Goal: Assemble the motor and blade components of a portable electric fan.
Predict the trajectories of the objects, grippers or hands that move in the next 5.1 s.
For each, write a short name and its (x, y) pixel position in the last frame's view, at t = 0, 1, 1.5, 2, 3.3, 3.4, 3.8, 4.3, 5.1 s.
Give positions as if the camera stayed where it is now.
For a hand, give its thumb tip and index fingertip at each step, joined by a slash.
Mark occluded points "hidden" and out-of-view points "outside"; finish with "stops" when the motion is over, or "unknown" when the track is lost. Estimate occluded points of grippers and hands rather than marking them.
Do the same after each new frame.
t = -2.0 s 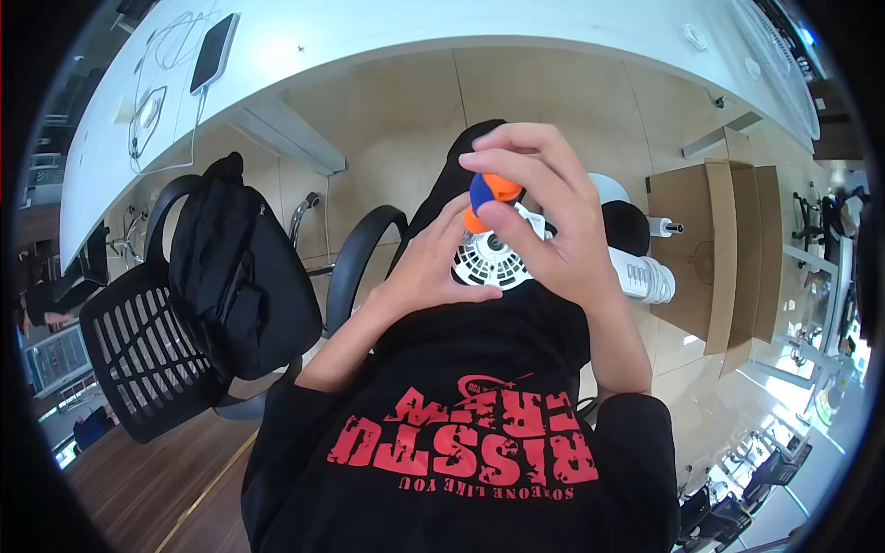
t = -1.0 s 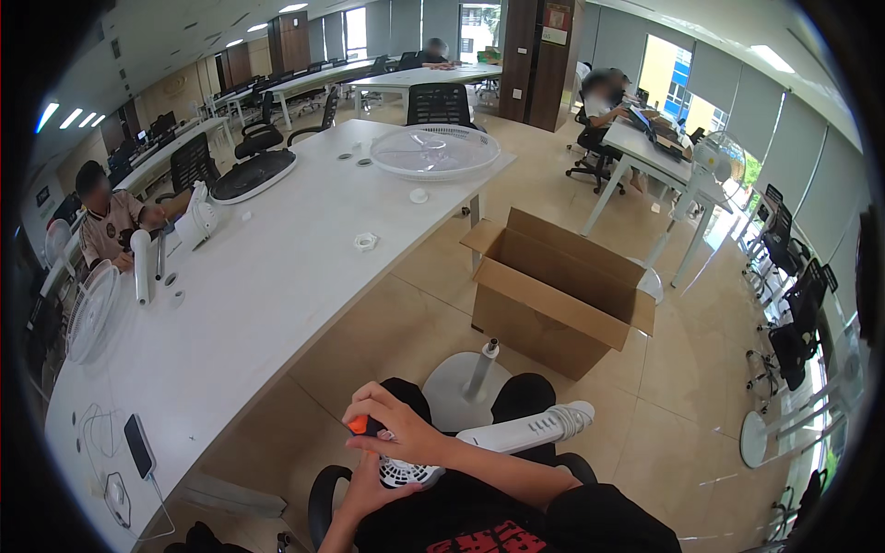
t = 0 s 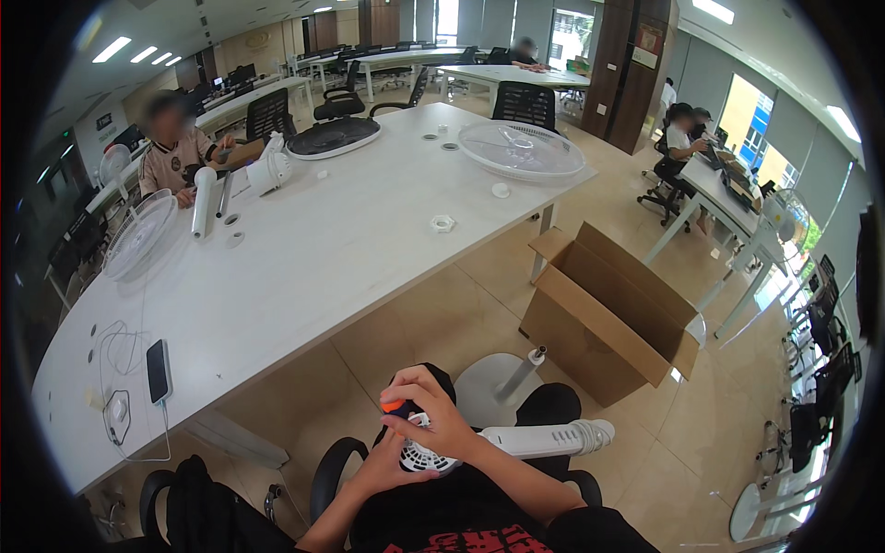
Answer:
orange and blue screwdriver: (397, 411) (395, 428) (409, 429) (401, 435) (349, 480) stops
white fan motor with neck: (431, 451) (431, 453) (434, 444) (438, 447) (411, 483) stops
left hand: (438, 476)/(417, 419) (435, 489)/(414, 425) (436, 472)/(415, 412) (441, 481)/(415, 426) (416, 515)/(394, 458) stops
right hand: (389, 421)/(379, 399) (400, 430)/(389, 415) (422, 429)/(415, 415) (405, 434)/(397, 415) (361, 479)/(341, 470) (360, 479)/(341, 469) (356, 477)/(343, 463) (349, 481)/(337, 464) (348, 490)/(331, 458)

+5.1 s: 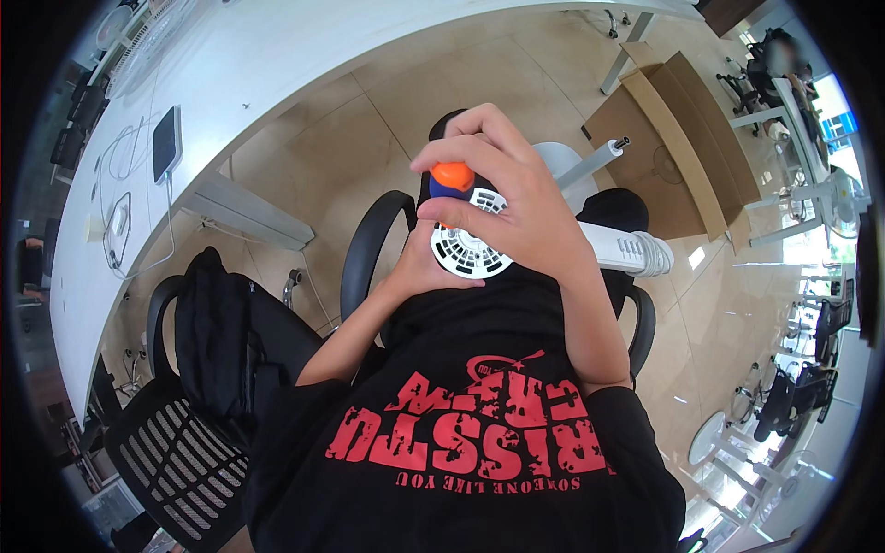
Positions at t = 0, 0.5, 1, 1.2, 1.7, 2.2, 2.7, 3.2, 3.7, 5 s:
orange and blue screwdriver: (448, 189) (451, 194) (440, 188) (442, 194) (442, 204) (436, 196) (435, 201) (419, 211) (379, 277) (371, 286)
white fan motor with neck: (477, 241) (476, 241) (474, 244) (475, 241) (476, 245) (471, 244) (479, 243) (477, 247) (456, 263) (441, 268)
left hand: (480, 284)/(460, 201) (478, 286)/(460, 201) (478, 288)/(457, 196) (480, 286)/(454, 192) (480, 288)/(455, 193) (476, 287)/(453, 196) (478, 286)/(460, 201) (478, 293)/(462, 212) (465, 303)/(412, 224) (467, 307)/(401, 247)
right hand: (433, 214)/(418, 157) (426, 213)/(410, 158) (437, 193)/(410, 158) (436, 189)/(415, 154) (432, 198)/(417, 172) (435, 194)/(418, 160) (440, 203)/(418, 170) (425, 220)/(404, 177) (384, 279)/(333, 243) (365, 295)/(345, 272)

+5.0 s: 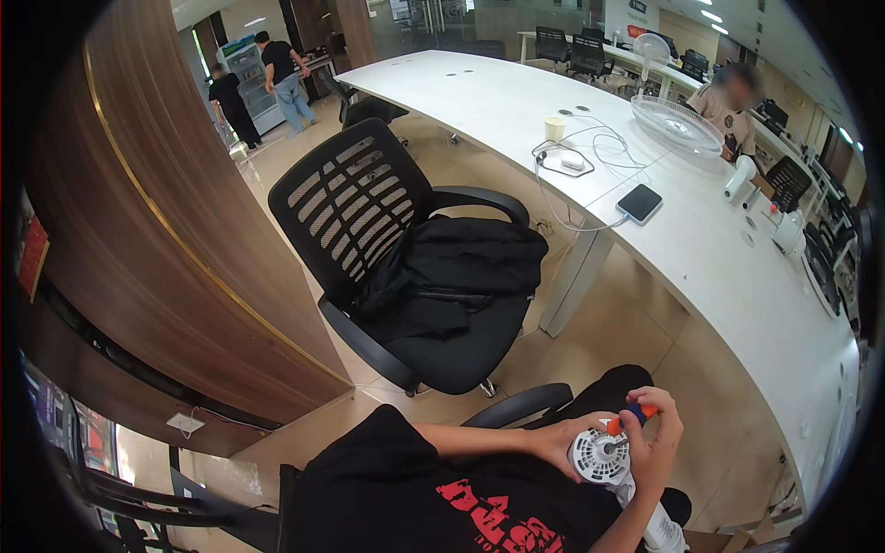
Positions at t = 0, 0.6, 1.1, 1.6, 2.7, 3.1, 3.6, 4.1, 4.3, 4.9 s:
orange and blue screwdriver: (631, 416) (625, 414) (623, 413) (619, 420) (615, 417) (613, 416) (620, 416) (651, 428) (656, 418) (660, 420)
right hand: (622, 413)/(638, 398) (622, 421)/(632, 398) (616, 419)/(633, 388) (614, 428)/(626, 395) (608, 427)/(622, 396) (607, 427)/(617, 402) (612, 422)/(629, 398) (645, 433)/(667, 407) (650, 425)/(674, 397) (651, 421)/(673, 398)

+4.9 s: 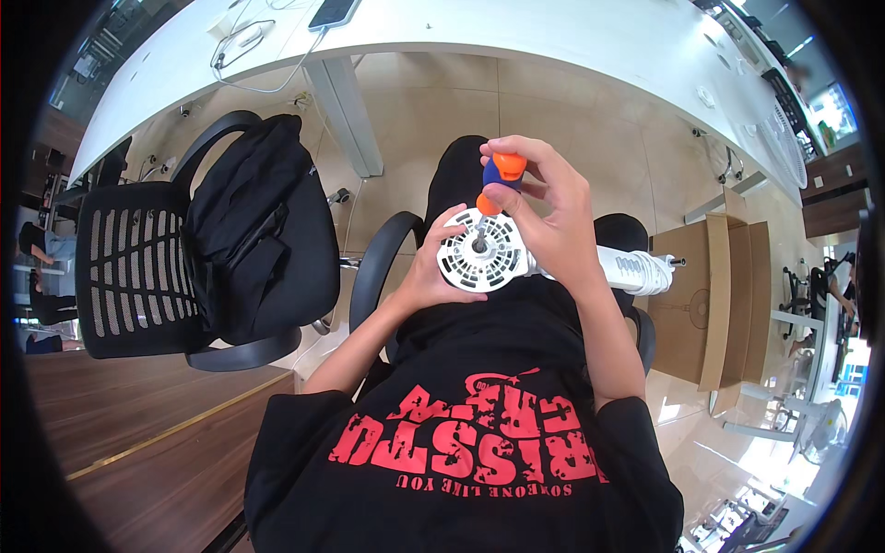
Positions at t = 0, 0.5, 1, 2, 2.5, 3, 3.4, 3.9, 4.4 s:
orange and blue screwdriver: (496, 180) (491, 177) (496, 172) (504, 167) (493, 170) (483, 180) (497, 174) (489, 548) outside
white fan motor with neck: (485, 252) (485, 252) (485, 253) (486, 252) (485, 251) (485, 250) (488, 251) (488, 234) (488, 246)
right hand: (486, 188)/(489, 145) (487, 184)/(484, 141) (494, 179)/(490, 134) (503, 168)/(500, 127) (493, 177)/(487, 132) (475, 191)/(473, 148) (491, 188)/(494, 136) outside/(380, 518) outside

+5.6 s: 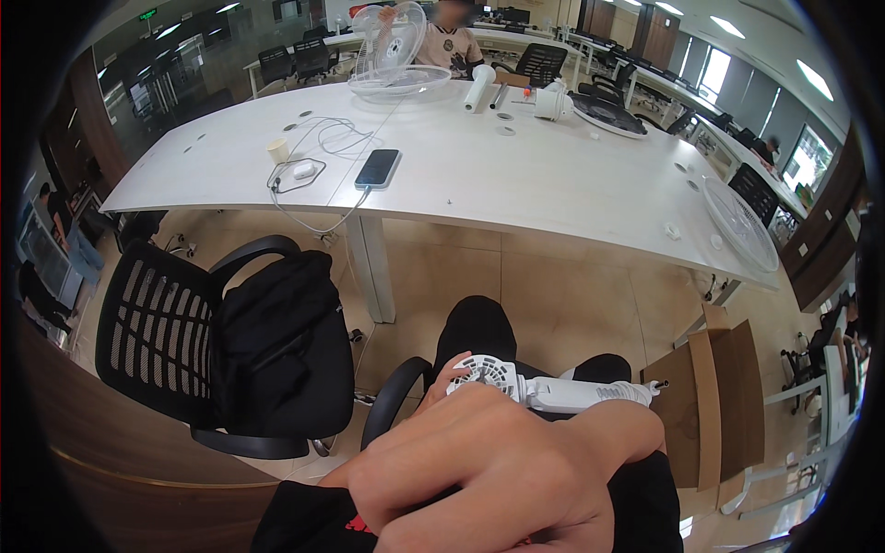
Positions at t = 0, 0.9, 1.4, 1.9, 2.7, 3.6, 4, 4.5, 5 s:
orange and blue screwdriver: hidden hidden hidden hidden (451, 362) (484, 197) (494, 198) (612, 300) (602, 383)
white fan motor with neck: (488, 379) (488, 376) (488, 375) (487, 376) (501, 389) (486, 388) (487, 390) (497, 384) (530, 381)
small metal screw: (449, 202) (449, 202) (449, 202) (449, 202) (449, 202) (452, 202) (457, 201) (530, 312) (544, 378)
left hand: (487, 401)/(477, 345) (492, 397)/(482, 337) (491, 396)/(481, 332) (492, 396)/(481, 331) (482, 422)/(473, 361) (482, 424)/(470, 369) (483, 426)/(471, 372) (487, 424)/(483, 363) (507, 417)/(526, 356)
right hand: outside outside/(398, 537) outside/(423, 539) unknown

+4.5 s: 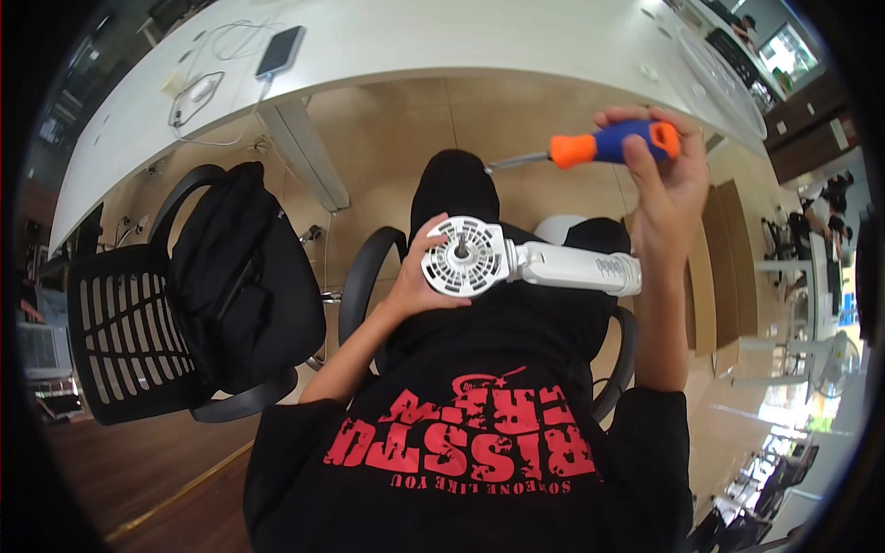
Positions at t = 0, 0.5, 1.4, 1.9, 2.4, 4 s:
orange and blue screwdriver: (603, 145) (597, 252) (590, 262) stops
white fan motor with neck: (467, 257) (505, 248) (524, 252) hidden hidden hidden
small metal screw: (488, 169) (528, 245) (530, 233) (531, 228) (535, 227) hidden
left hand: (466, 304)/(445, 235) (486, 293)/(495, 219) (495, 290)/(525, 224) unknown
right hand: (615, 137)/(639, 109) (603, 250)/(632, 229) (584, 262)/(620, 246) (584, 264)/(622, 246) (588, 264)/(628, 247) (579, 262)/(619, 243)

